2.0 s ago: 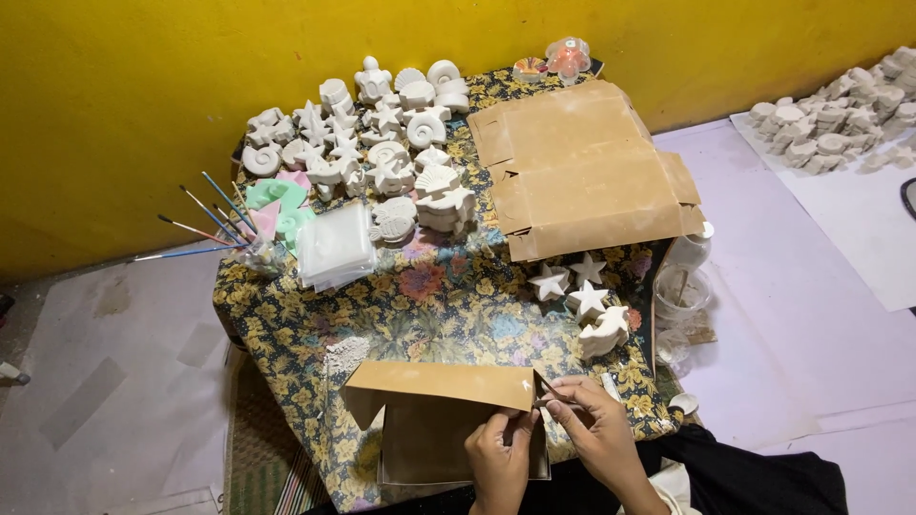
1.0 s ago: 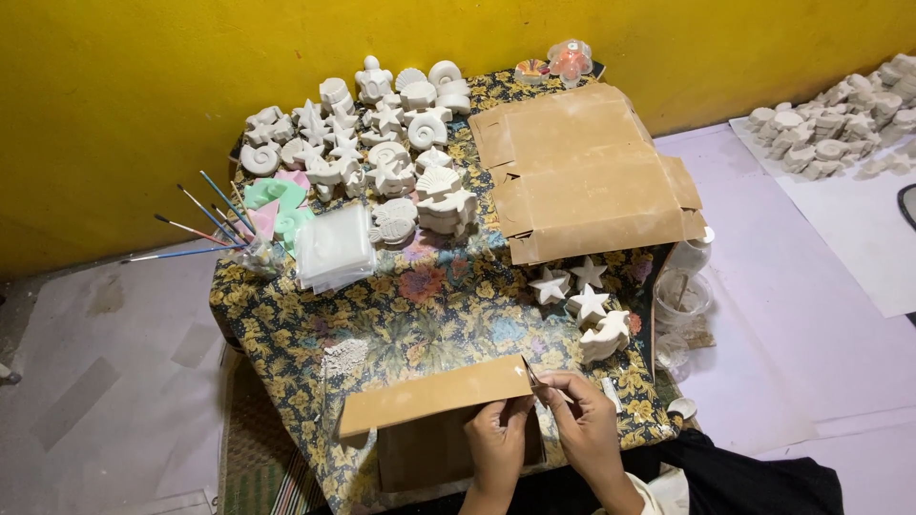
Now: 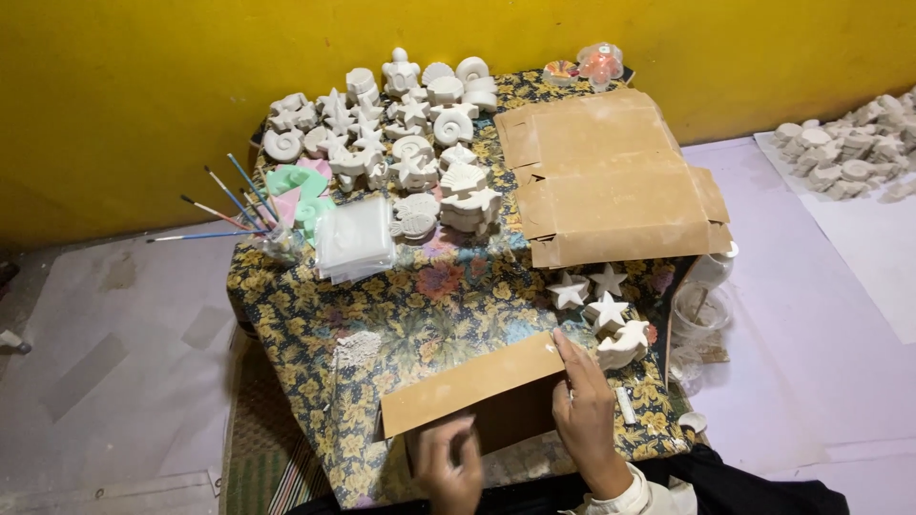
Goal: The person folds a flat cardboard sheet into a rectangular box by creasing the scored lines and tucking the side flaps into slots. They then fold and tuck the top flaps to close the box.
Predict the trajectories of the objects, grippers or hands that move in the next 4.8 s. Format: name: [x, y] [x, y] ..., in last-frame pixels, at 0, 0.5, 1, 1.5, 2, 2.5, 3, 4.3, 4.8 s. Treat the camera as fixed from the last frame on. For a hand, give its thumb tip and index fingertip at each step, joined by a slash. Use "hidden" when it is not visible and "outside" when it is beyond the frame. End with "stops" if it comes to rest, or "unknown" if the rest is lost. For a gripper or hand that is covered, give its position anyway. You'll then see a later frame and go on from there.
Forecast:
brown cardboard box: [479, 406] [482, 416] [483, 425] [476, 412] [473, 406] [471, 407] [468, 406] [468, 399] [476, 400]
left hand: [465, 430]/[469, 424] [401, 441]/[383, 419] [406, 443]/[389, 420] [397, 470]/[390, 443] [401, 463]/[399, 448] [391, 464]/[390, 441] [376, 459]/[378, 440] [401, 449]/[388, 460] [404, 448]/[390, 454]
right hand: [570, 380]/[560, 331] [577, 400]/[558, 345] [425, 489]/[429, 490] [401, 456]/[406, 448] [412, 455]/[419, 466] [411, 453]/[422, 470] [410, 448]/[411, 461] [411, 443]/[407, 442] [425, 437]/[425, 435]

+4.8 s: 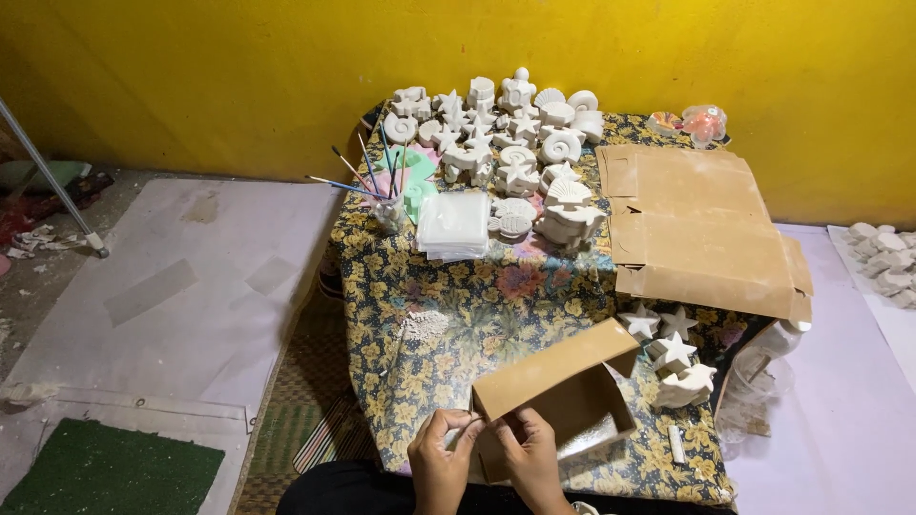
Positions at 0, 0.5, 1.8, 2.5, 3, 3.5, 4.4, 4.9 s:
brown cardboard box: [555, 398] [555, 398] [550, 408] [540, 407] stops
left hand: [481, 424]/[467, 425] [482, 423]/[478, 426] [481, 351]/[448, 335] [507, 373]/[478, 348] [498, 351]/[501, 314] [504, 346]/[520, 332] [490, 339]/[471, 324] [486, 360]/[465, 328]
right hand: [495, 421]/[495, 420] [493, 419]/[491, 407] [630, 385]/[642, 369] [586, 390]/[602, 355] [584, 353]/[578, 314] [564, 353]/[567, 331] [592, 345]/[618, 310] [598, 366]/[603, 329]

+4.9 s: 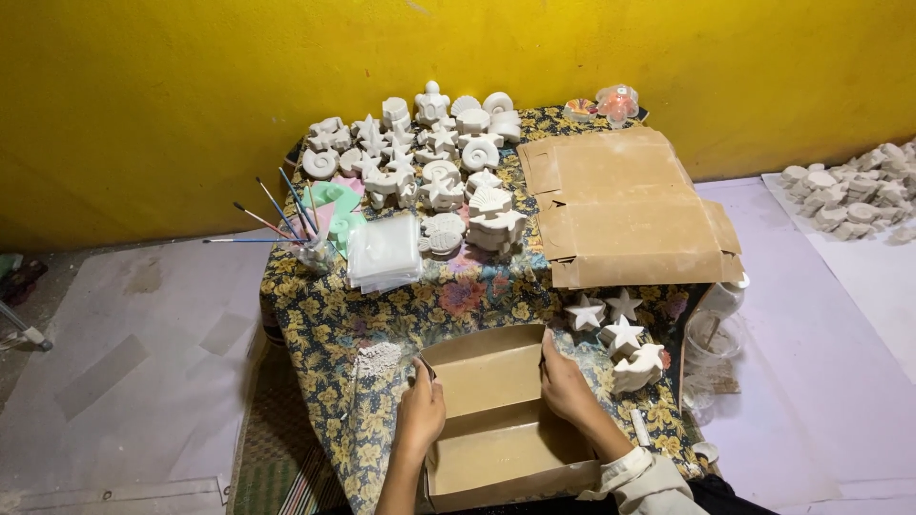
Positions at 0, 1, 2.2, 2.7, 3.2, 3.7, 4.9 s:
brown cardboard box: [497, 415] [496, 414] [494, 392] [495, 391] [491, 391] [493, 392] [484, 364]
left hand: [436, 383]/[412, 354] [475, 424]/[486, 404] [453, 418]/[468, 395] [444, 412]/[458, 392] [449, 411]/[466, 391] [447, 411]/[458, 394] [419, 374]/[406, 353]
right hand: [547, 366]/[548, 328] [522, 415]/[498, 389] [546, 386]/[523, 361] [554, 381]/[535, 361] [525, 393]/[500, 372] [548, 382]/[533, 365] [556, 348]/[558, 332]

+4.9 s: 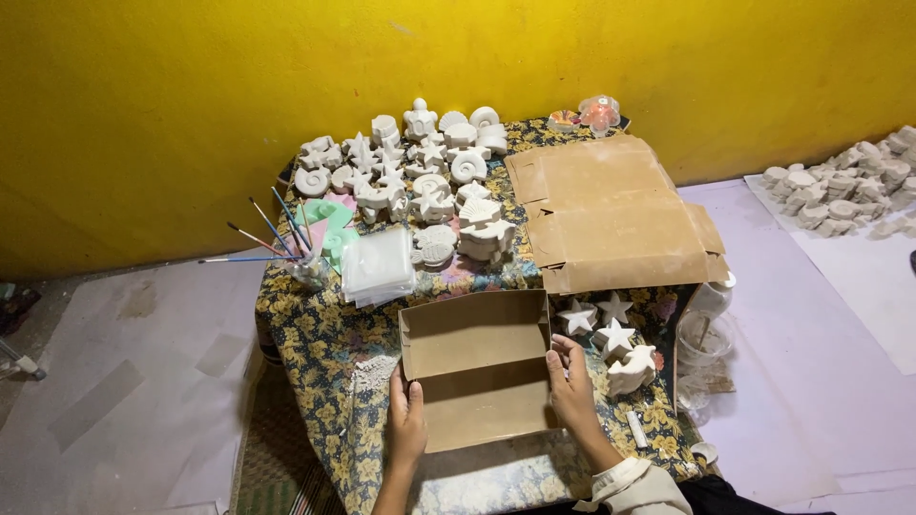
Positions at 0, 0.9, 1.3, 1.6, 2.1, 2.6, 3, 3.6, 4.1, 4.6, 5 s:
brown cardboard box: [479, 372] [478, 352] stops
left hand: [416, 385]/[402, 364] [422, 369]/[396, 347] [424, 409]/[409, 364] [425, 405]/[406, 362] [440, 409]/[416, 363] [463, 408]/[434, 377] [449, 424]/[456, 411] [437, 423]/[448, 400] [433, 432]/[444, 404] [433, 430]/[438, 406] [443, 441]/[428, 419]
right hand: [550, 353]/[551, 337] [549, 340]/[556, 320] [548, 382]/[550, 337] [547, 378]/[548, 336] [538, 390]/[549, 339] [529, 390]/[542, 352] [531, 406]/[527, 398] [535, 402]/[535, 375] [538, 408]/[543, 373] [546, 416]/[553, 376] [586, 417]/[587, 387]

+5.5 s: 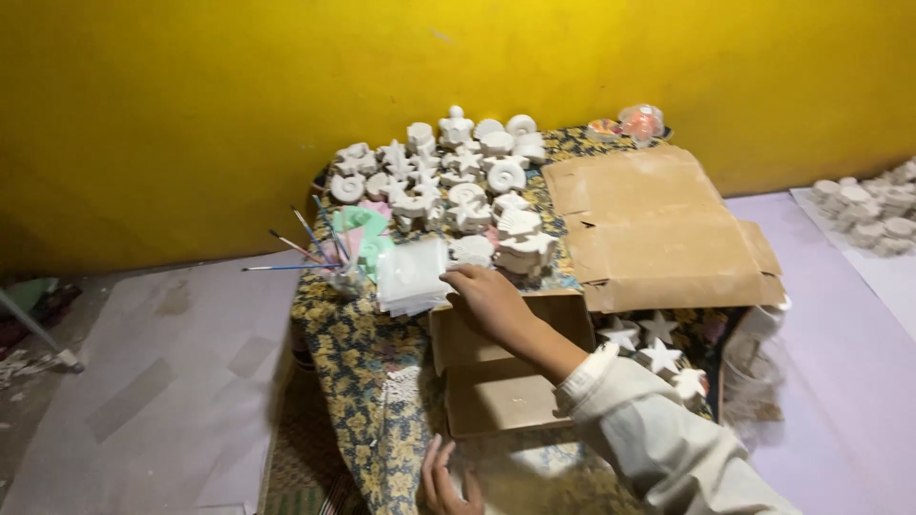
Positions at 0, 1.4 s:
clear plastic bag: [412, 272] [424, 219]
right hand: [448, 295]/[442, 276] [444, 229]/[449, 236]

